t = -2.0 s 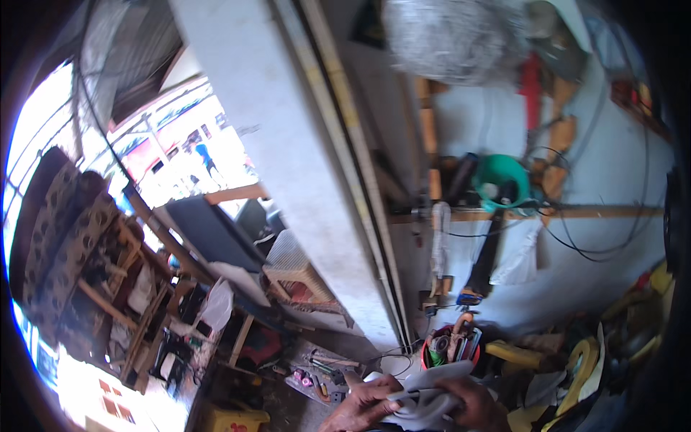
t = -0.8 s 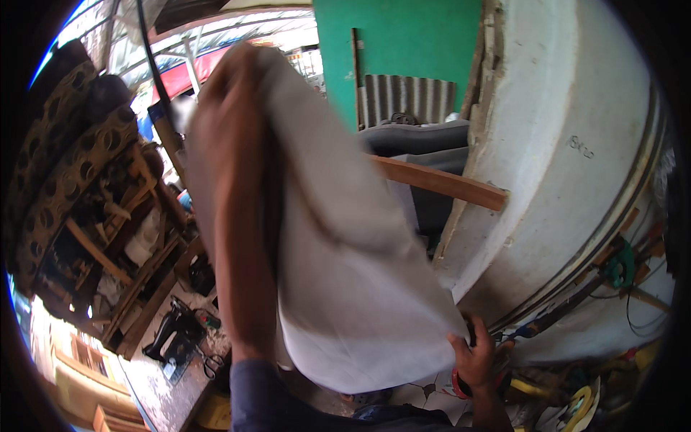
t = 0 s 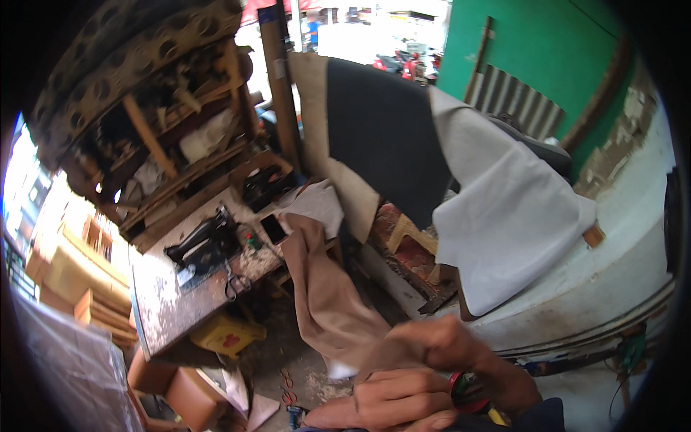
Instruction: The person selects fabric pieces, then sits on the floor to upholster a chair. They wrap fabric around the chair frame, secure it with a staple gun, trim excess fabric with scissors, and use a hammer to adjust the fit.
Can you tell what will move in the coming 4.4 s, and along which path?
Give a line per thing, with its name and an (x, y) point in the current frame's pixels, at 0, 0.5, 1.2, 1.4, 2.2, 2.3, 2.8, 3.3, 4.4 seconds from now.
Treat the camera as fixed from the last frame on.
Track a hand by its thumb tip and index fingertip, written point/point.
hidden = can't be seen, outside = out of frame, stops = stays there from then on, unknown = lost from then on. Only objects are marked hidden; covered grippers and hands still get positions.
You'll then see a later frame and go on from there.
brown vinyl sheet with white backing: (340, 308) (530, 257) (516, 256) (515, 263) (515, 273) stops
dark brown leather piece with grey backing: (318, 205) (318, 205) (348, 192) (391, 231) (494, 150) (480, 167) (481, 167) (481, 174) (481, 174)
tan leather offcut: hidden hidden (305, 200) (305, 200) (309, 208) (309, 208) (374, 249) (292, 396) outside
left hand: (436, 431)/(467, 411) (315, 253)/(324, 254) (389, 218)/(388, 206) (451, 255)/(446, 255) (334, 230)/(329, 242) (332, 233)/(330, 241) (358, 263)/(359, 262) (239, 409)/(245, 418) outside
right hand: (417, 350)/(402, 315) (559, 119)/(569, 96) (527, 158)/(536, 155) (515, 163)/(530, 131) (550, 122)/(558, 97) (522, 155)/(536, 150) (514, 145)/(525, 131) (353, 387)/(332, 342) outside

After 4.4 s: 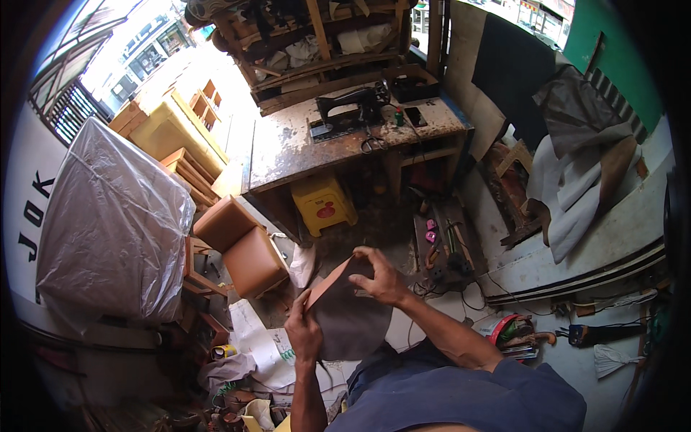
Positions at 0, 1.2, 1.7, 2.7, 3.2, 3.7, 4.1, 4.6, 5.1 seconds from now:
tan leather offcut: (348, 313) (289, 165) (286, 161) hidden hidden hidden hidden hidden hidden
left hand: (308, 306)/(309, 290) (306, 328)/(307, 333) (356, 342)/(362, 346) (372, 384)/(374, 381) (387, 352)/(391, 351) (346, 426)/(350, 420) outside/(389, 430) outside unknown
right hand: (350, 277)/(354, 253) (274, 119)/(277, 117) (285, 262)/(280, 260) (332, 341)/(331, 346) (304, 354)/(305, 353) (281, 400)/(284, 399) (307, 403)/(310, 400) (352, 380)/(348, 377) (349, 383)/(355, 382)

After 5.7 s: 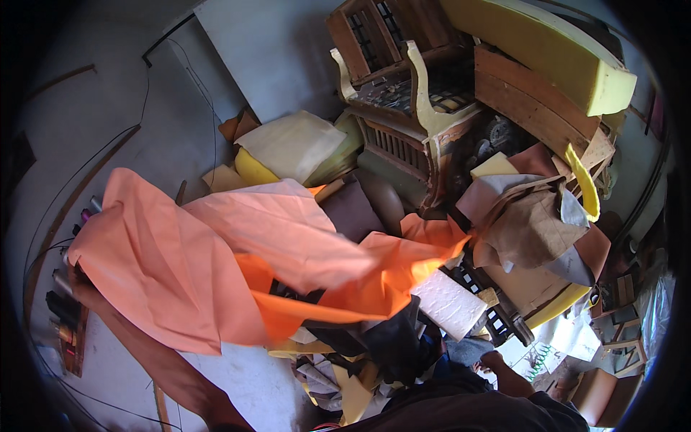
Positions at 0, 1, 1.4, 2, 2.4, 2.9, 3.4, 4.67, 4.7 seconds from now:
large orange fabric sheet: (248, 259) (343, 291) (339, 297) (366, 277) (509, 127) (509, 202) stops
left hand: (87, 252)/(92, 243) (428, 353)/(430, 351) (461, 391)/(455, 390) (456, 365)/(451, 360) (449, 369)/(444, 360) (452, 359)/(452, 347) (481, 335)/(489, 319) (343, 322)/(317, 308) (338, 318)/(314, 305)
right hand: (477, 362)/(477, 368) (476, 366)/(474, 372) (406, 329)/(391, 312) (417, 235)/(406, 206) unknown

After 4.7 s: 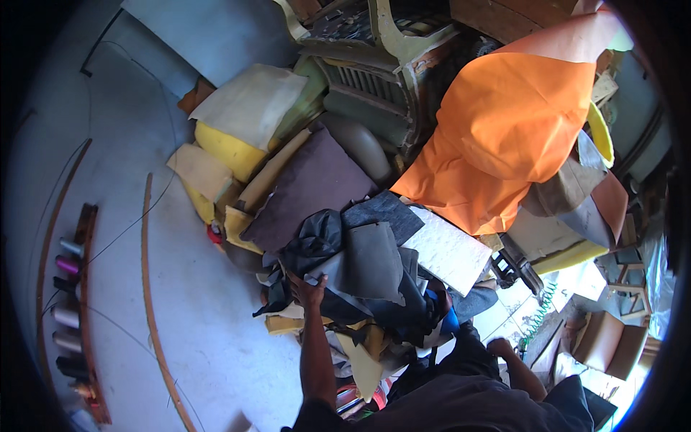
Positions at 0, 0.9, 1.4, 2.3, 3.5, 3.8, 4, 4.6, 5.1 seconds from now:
bunch of black and grey fabric: (327, 259) (180, 351) (220, 347) stops
grey vinyl scrap: (374, 261) (429, 255) (428, 275) (428, 275) (428, 275) (403, 257) (236, 278) (249, 314) (249, 314)
cream and blue quilted cover: hidden (291, 285) (291, 285) (247, 290) (307, 263) stops
shiny silver-grey vinyl scrap: hidden hidden hidden hidden hidden hidden (417, 264) (417, 264) (267, 217)
left hand: (332, 279)/(304, 270) (190, 394)/(188, 390) (304, 314)/(279, 304) (215, 319)/(218, 305) (235, 303)/(233, 300) (288, 346)/(293, 346) (310, 355)/(311, 351) (383, 317)/(374, 284) (216, 251)/(220, 250)
right hand: (489, 352)/(491, 352) (382, 296)/(388, 272) (470, 335)/(469, 336) (466, 334)/(467, 331) (470, 321)/(476, 317) (402, 259)/(404, 258) (254, 331)/(252, 309) (483, 335)/(482, 335) (405, 305)/(405, 308)

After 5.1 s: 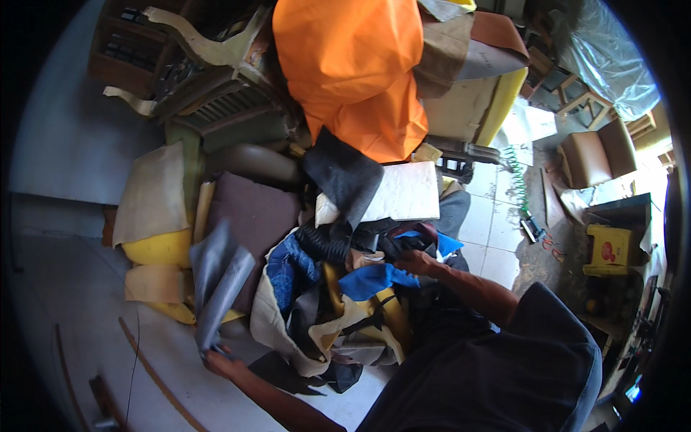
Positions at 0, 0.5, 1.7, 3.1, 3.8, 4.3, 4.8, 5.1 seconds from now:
black vinyl strip: (387, 243) (300, 342) (276, 402) (272, 372) hidden hidden hidden hidden
white foam slab: (394, 192) (394, 192) (294, 298) (331, 325) hidden hidden hidden hidden
bunch of maroon, white and black scraps: (419, 235) (419, 235) (355, 284) (374, 224) (389, 215) (389, 215) hidden hidden
left hand: (207, 342)/(209, 340) (334, 380)/(311, 375) (271, 418)/(262, 410) (253, 392)/(254, 391) (447, 267)/(438, 259) (509, 210)/(503, 208) (484, 192)/(476, 196) (500, 124)/(494, 128)
right hand: (396, 265)/(399, 267) (322, 382)/(319, 375) (333, 326)/(328, 330) (412, 275)/(403, 263) (513, 271)/(515, 262) (592, 220)/(587, 217) (542, 275)/(539, 278) (566, 252)/(563, 254)

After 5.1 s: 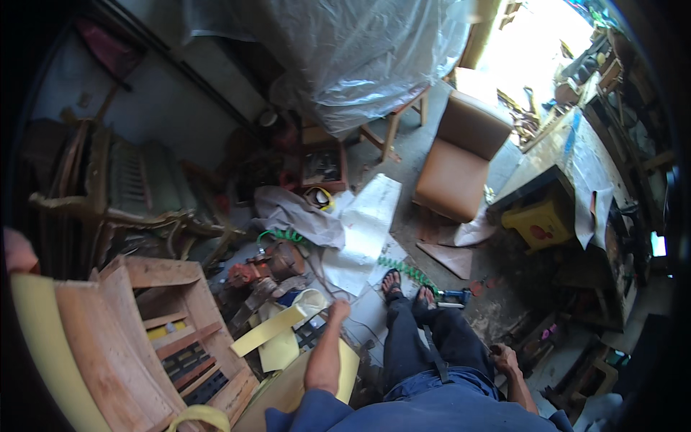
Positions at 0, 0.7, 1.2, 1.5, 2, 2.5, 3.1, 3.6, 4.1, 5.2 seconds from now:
tan upholstered chair: (459, 157) (459, 157) (459, 157) (459, 157) (459, 157) (446, 170) (442, 159) (460, 203) (440, 208) (447, 231)
tan leather sheet with pale lilac backing: (299, 216) (299, 216) (299, 216) (299, 216) (313, 218) (336, 241) (376, 219) (355, 213) (347, 216) (409, 166)
small tan leather scrap: (434, 229) (434, 229) (429, 225) (432, 230) (455, 242) stops
left hand: (345, 301)/(345, 304) (403, 306)/(401, 308) (395, 243)/(389, 229) (371, 243)/(369, 229) (330, 217)/(325, 220) (332, 242)/(323, 243) (411, 219)/(406, 216) (385, 178)/(381, 175) (351, 203)/(350, 206) (384, 252)/(389, 252)
right hand: (491, 355)/(491, 351) (455, 310)/(453, 308) (445, 244)/(447, 231) (450, 250)/(450, 238) (482, 225)/(486, 221) (428, 234)/(430, 218) (496, 146)/(506, 137) (470, 234)/(494, 229) (402, 239)/(398, 223) (520, 178)/(521, 172)

